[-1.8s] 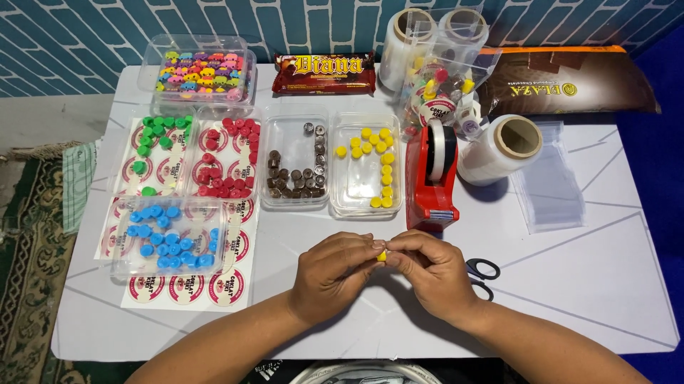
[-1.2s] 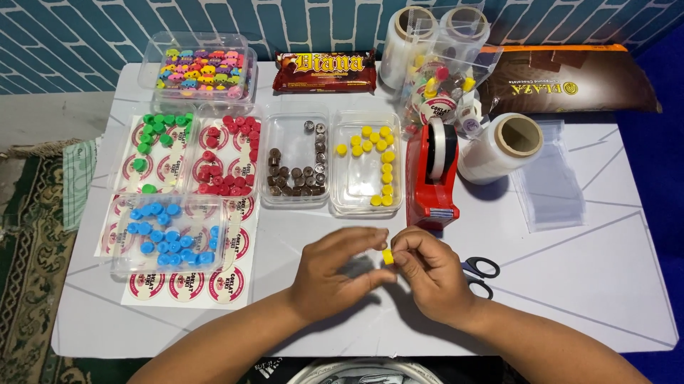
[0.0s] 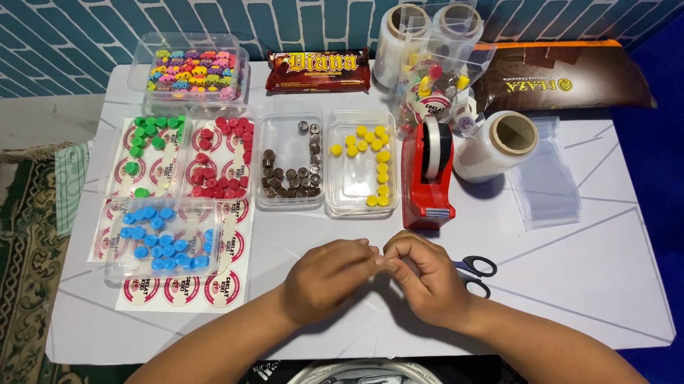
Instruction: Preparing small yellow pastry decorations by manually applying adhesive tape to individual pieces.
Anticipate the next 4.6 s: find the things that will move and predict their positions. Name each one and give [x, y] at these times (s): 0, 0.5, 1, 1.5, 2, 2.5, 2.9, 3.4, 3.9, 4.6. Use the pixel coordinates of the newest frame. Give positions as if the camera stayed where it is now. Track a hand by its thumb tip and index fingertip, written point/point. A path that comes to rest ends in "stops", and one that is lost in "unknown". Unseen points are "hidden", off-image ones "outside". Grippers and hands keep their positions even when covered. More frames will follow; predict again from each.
small yellow round decoration: hidden hidden [376, 252] [378, 253] [377, 250] [377, 254] [374, 252] [377, 250] [378, 265] [380, 276]
left hand: [365, 277]/[382, 259] [372, 283]/[388, 270] [375, 259]/[376, 244] [381, 265]/[380, 246] [380, 264]/[381, 243] [376, 264]/[379, 248] [376, 262]/[379, 246] [375, 259]/[378, 247] [379, 269]/[376, 254] [377, 280]/[374, 248]
right hand: [388, 260]/[386, 265] [388, 259]/[390, 269] [389, 257]/[377, 250] [389, 254]/[384, 242] [386, 259]/[383, 250] [381, 267]/[380, 258] [380, 263]/[380, 254] [381, 266]/[377, 255] [381, 275]/[383, 246] [378, 282]/[372, 267]

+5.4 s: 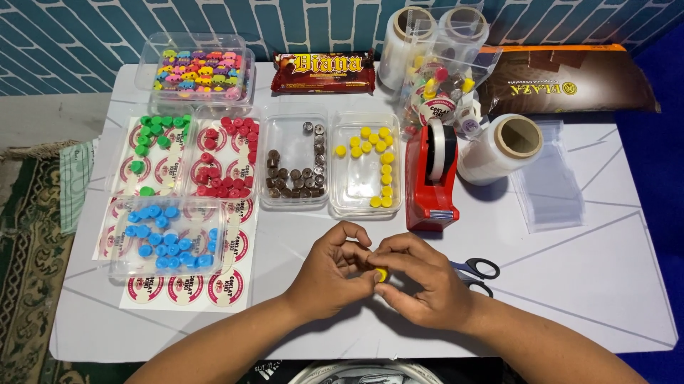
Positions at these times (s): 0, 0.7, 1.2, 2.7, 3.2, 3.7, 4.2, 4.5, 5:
small yellow round decoration: [381, 274] [373, 261] [372, 259] [379, 266] [379, 265] stops
strip of clear adhesive tape: hidden hidden hidden [449, 195] [446, 199] [442, 213] [440, 223] stops
left hand: [379, 278]/[368, 250] [371, 265]/[351, 248] [371, 262]/[350, 247] [377, 268]/[367, 244] stops
right hand: [377, 286]/[370, 255] [462, 201]/[454, 193] [451, 202]/[452, 214] [456, 202]/[455, 211] [456, 202]/[451, 218] [446, 221]/[443, 234] [442, 229]/[441, 241] [442, 233]/[443, 244] [444, 234]/[445, 243]

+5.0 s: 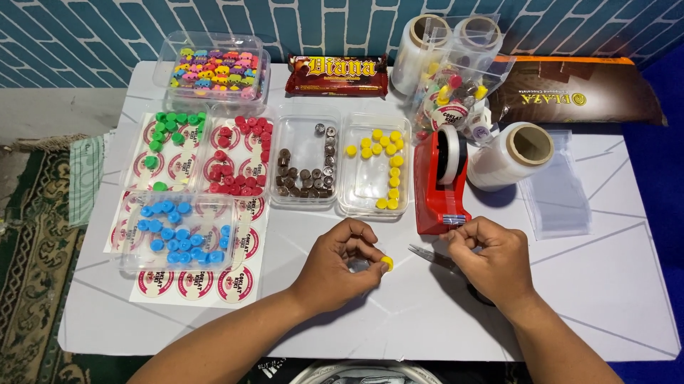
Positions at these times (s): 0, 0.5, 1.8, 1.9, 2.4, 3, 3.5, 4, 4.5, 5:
small yellow round decoration: [387, 262] [388, 264] [398, 258] [399, 257] [399, 256] [403, 262] [400, 260] [392, 260] [396, 269] [401, 279]
strip of clear adhesive tape: [451, 228] [454, 229] [403, 263] [404, 263] [404, 262] [405, 265] [402, 265] [397, 271] hidden hidden
left hand: [383, 266]/[374, 242] [385, 267]/[376, 244] [398, 268]/[393, 256] [398, 268]/[394, 256] [397, 267]/[396, 258] [402, 274]/[399, 264] [399, 271]/[395, 258] [391, 265]/[366, 253] [395, 272]/[366, 260] [398, 287]/[373, 270]
right hand: [454, 237]/[455, 246] [462, 234]/[461, 241] [406, 269]/[407, 274] [407, 270]/[409, 275] [408, 268]/[408, 273] [408, 268]/[414, 276] [406, 268]/[414, 278] [403, 275]/[408, 280] [393, 282]/[401, 256] [394, 289]/[392, 272]

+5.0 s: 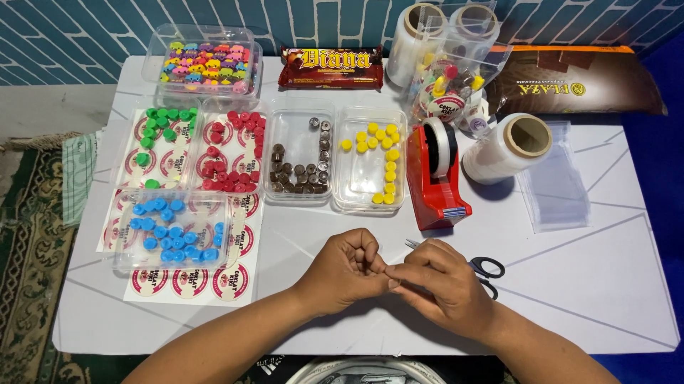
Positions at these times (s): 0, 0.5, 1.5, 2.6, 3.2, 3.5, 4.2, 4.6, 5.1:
small yellow round decoration: [398, 276] [404, 288] [404, 288] hidden hidden [403, 295] [405, 294] [527, 203] [486, 214]
left hand: [395, 284]/[370, 267] [396, 290]/[371, 267] [398, 294]/[381, 275] [401, 297]/[390, 268] [402, 313]/[395, 278] [402, 304]/[398, 269] [400, 302]/[400, 253] [355, 239]/[342, 237] [355, 246]/[351, 236]
right hand: [391, 286]/[388, 269] [402, 291]/[397, 274] [401, 298]/[399, 280] [389, 300]/[389, 278] [391, 309]/[376, 296] [389, 298]/[390, 289] [396, 299]/[387, 279] [512, 206]/[512, 186] [481, 221]/[481, 207]

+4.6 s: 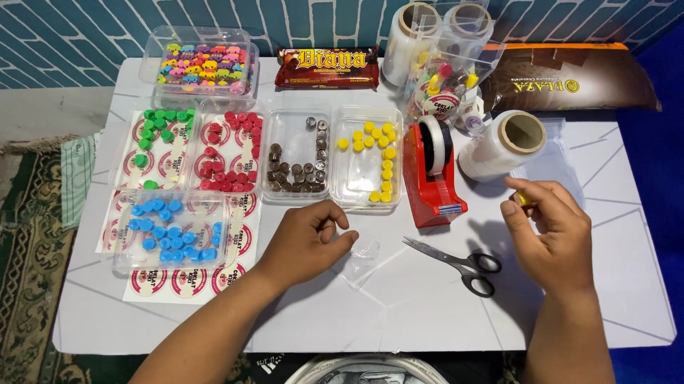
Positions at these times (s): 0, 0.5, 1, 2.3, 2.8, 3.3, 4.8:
small yellow round decoration: [523, 198] [482, 210] stops
small piece of clear plastic film: [362, 261] [362, 261] [362, 261] [369, 256] [373, 247] [384, 252] [367, 235]
left hand: [353, 236]/[340, 234] [353, 243]/[349, 234] [357, 238]/[359, 239] [352, 219]/[355, 221] [352, 218]/[355, 221] [376, 247]/[377, 249] [363, 227]/[367, 221]
right hand: [507, 202]/[508, 182] [478, 218]/[478, 204] [424, 263]/[424, 258] [390, 260]/[388, 233] [397, 255]/[397, 229] [391, 260]/[388, 255] [398, 164]/[393, 154]

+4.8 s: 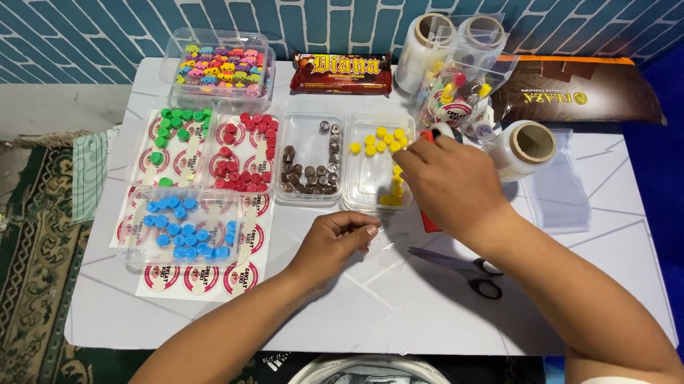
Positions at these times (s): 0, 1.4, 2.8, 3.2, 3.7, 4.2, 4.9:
small yellow round decoration: hidden [406, 226] [396, 246] [393, 240] [393, 237] [396, 236] [388, 232]
small piece of clear plastic film: [379, 237] [387, 239] [392, 254] [391, 249] [391, 246] [393, 247] [391, 242]
left hand: [376, 229]/[380, 223] [376, 230]/[382, 221] [392, 254]/[397, 246] [392, 249]/[398, 236] [390, 246]/[394, 228] [394, 251]/[390, 246] [396, 251]/[390, 247]
right hand: [413, 168]/[408, 159] [402, 239]/[406, 219] [395, 258]/[386, 234] [396, 248]/[395, 239] [397, 240]/[394, 233] [401, 235]/[398, 241] [403, 243]/[394, 231]

